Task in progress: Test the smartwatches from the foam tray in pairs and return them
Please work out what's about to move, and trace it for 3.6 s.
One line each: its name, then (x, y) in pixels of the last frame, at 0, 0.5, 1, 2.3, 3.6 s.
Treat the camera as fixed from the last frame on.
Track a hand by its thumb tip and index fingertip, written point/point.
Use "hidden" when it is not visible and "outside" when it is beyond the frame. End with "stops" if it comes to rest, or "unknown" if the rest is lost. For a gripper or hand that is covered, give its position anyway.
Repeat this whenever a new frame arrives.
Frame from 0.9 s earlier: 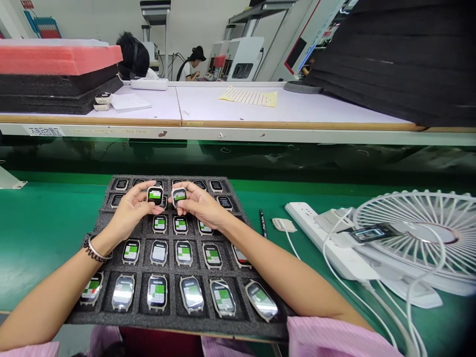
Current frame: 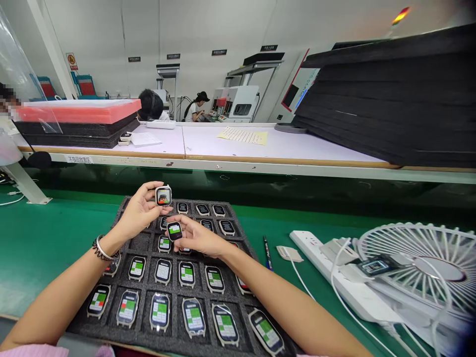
smartwatch with camera preview screen: (164, 195) (170, 120) (174, 89) (154, 93) (144, 100)
left hand: (168, 208)/(162, 186) (178, 140)/(169, 104) (174, 113)/(170, 62) (158, 112)/(151, 69) (148, 117)/(138, 85)

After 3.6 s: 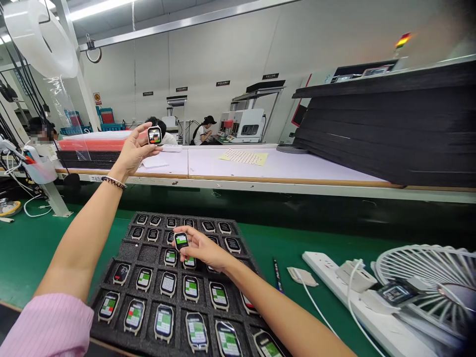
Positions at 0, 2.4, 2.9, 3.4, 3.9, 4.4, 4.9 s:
smartwatch with camera preview screen: (155, 135) hidden hidden outside (150, 226) (156, 220) (175, 220)
smartwatch with green test screen: (181, 241) hidden hidden (174, 253) (169, 249) (150, 241) hidden

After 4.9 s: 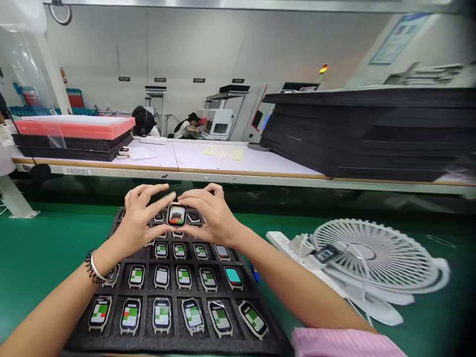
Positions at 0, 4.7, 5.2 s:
smartwatch with camera preview screen: (176, 214) outside (242, 175)
right hand: (177, 224)/(177, 204) outside (234, 187)/(248, 168)

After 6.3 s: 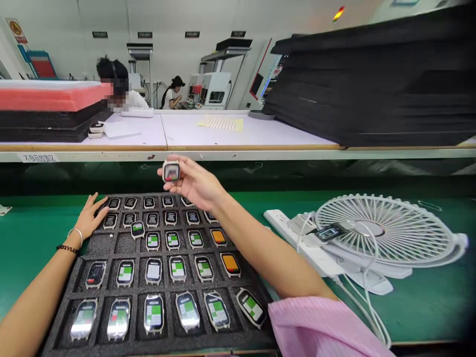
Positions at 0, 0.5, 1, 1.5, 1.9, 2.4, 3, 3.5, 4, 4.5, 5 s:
smartwatch with camera preview screen: (172, 172) (165, 111) (166, 114) (167, 115) (175, 99) (169, 70) (166, 60) (169, 69) (161, 128) (171, 128) (174, 121)
right hand: (175, 163)/(168, 159) (169, 103)/(162, 99) (171, 107)/(164, 104) (173, 107)/(166, 103) (179, 89)/(173, 87) (177, 56)/(166, 54) (175, 46)/(162, 37) (180, 58)/(167, 50) (168, 118)/(154, 113) (178, 118)/(165, 113) (181, 117)/(176, 110)

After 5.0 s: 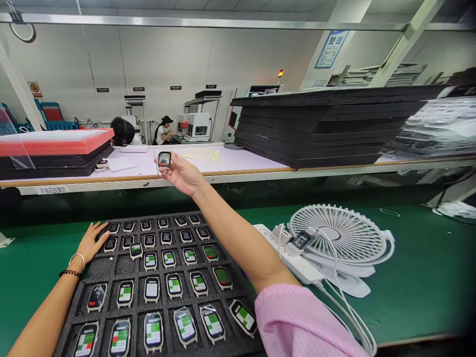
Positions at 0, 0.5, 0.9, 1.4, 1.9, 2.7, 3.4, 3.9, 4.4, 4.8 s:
smartwatch with camera preview screen: (164, 159) (169, 129) (170, 130) (172, 131) (173, 132) (175, 132) (156, 238) (149, 249) (133, 218) (141, 150)
left hand: (109, 233)/(106, 224) (109, 232)/(106, 224) (109, 232)/(106, 224) (109, 232)/(107, 224) (109, 232)/(106, 224) (109, 232)/(107, 224) (151, 265)/(144, 223) (151, 257)/(150, 236) (137, 227)/(133, 207) (144, 162)/(141, 136)
right hand: (169, 156)/(165, 152) (174, 127)/(169, 124) (175, 128)/(170, 124) (178, 129)/(173, 126) (179, 129)/(173, 126) (180, 129)/(176, 127) (161, 233)/(156, 232) (154, 241)/(152, 244) (156, 239)/(156, 238) (155, 246)/(153, 246)

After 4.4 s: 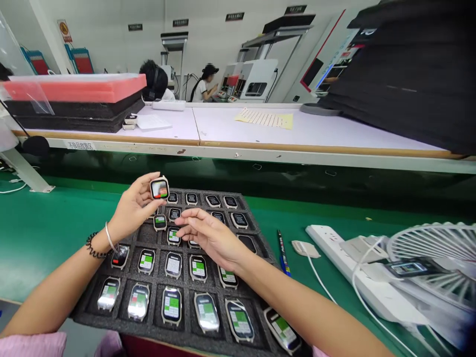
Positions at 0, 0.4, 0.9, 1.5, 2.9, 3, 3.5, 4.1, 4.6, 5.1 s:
smartwatch with camera preview screen: (159, 188) (182, 90) (188, 70) (180, 59) (171, 190) (170, 198) (166, 202) (171, 150) (176, 116) (178, 116)
left hand: (163, 201)/(160, 175) (184, 112)/(187, 60) (200, 96)/(187, 49) (192, 73)/(173, 39) (179, 204)/(170, 176) (178, 215)/(170, 186) (173, 212)/(167, 191) (161, 140)/(170, 135) (140, 84)/(177, 99) (135, 84)/(178, 100)
right hand: (185, 219)/(183, 216) (184, 228)/(179, 224) (183, 240)/(176, 231) (182, 246)/(176, 234) (203, 222)/(192, 212) (204, 214)/(197, 206) (191, 215)/(189, 208) (188, 218)/(187, 213) stops

